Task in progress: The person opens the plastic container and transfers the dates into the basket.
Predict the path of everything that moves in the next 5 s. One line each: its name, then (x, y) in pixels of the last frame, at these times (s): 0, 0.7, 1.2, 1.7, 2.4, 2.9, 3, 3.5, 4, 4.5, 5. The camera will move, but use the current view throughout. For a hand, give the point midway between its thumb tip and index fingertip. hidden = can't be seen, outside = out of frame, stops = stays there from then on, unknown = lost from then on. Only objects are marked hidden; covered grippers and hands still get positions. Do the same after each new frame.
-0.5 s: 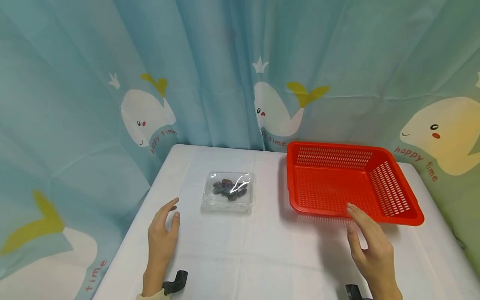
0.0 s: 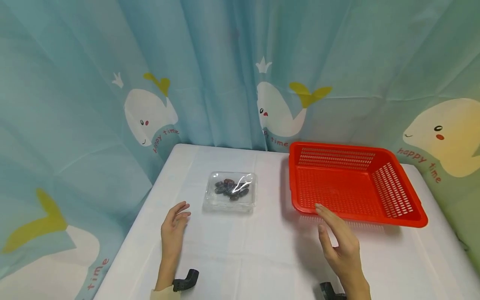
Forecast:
left hand: (184, 209) (193, 205) (199, 203) (203, 202) stops
right hand: (319, 219) (284, 219) (258, 214) (236, 210) (215, 201) (214, 200) (214, 200) (215, 201) (211, 205) (208, 204) (207, 205)

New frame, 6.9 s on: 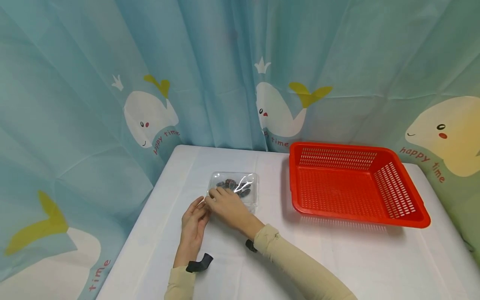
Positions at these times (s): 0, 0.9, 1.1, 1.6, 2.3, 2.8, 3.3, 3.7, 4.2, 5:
right hand: (208, 204) (225, 206) (230, 206) (243, 206) (252, 204) (255, 205) (255, 200) (255, 200) (255, 189) (259, 161)

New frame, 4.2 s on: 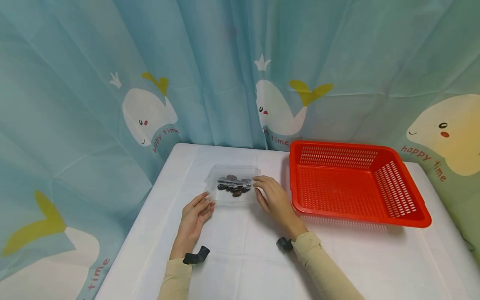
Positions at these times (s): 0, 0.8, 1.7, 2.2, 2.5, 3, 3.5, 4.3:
right hand: (255, 188) (259, 160) (261, 156) (261, 159) (260, 162) (261, 164) (261, 163) (263, 158)

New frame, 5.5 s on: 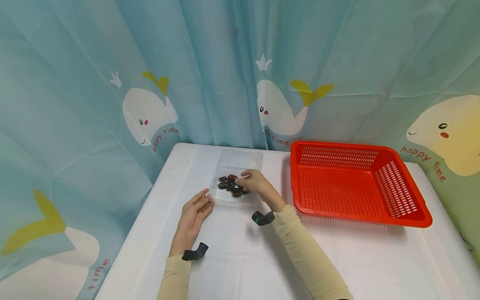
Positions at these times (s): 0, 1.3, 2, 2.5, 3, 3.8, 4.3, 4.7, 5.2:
dark brown date: (239, 186) hidden hidden (236, 187) (238, 180) (272, 156) (292, 151) (301, 154) (304, 165)
right hand: (238, 179) (235, 188) (235, 189) (236, 189) (238, 178) (272, 153) (293, 148) (301, 150) (304, 163)

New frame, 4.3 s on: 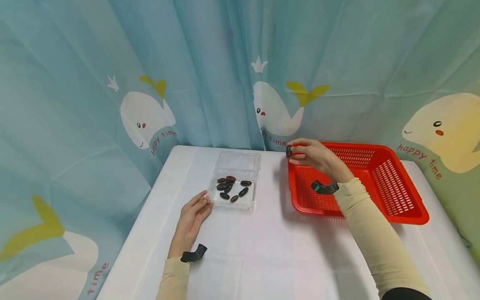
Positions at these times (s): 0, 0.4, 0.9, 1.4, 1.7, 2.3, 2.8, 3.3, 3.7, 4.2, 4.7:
dark brown date: (289, 152) (298, 154) (302, 165) (304, 171) stops
right hand: (290, 148) (299, 150) (302, 163) (305, 167) (305, 169) (304, 165) (297, 157) (274, 165) (256, 175) (242, 181) (239, 189)

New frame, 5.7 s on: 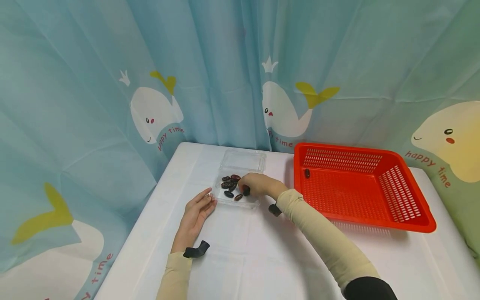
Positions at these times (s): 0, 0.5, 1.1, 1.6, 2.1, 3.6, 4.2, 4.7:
dark brown date: (247, 191) (246, 189) (247, 185) (250, 180) (263, 168) (314, 156) (314, 167) (319, 170)
right hand: (249, 193) (247, 193) (248, 188) (251, 181) (262, 169) (318, 154) (316, 165) (321, 164)

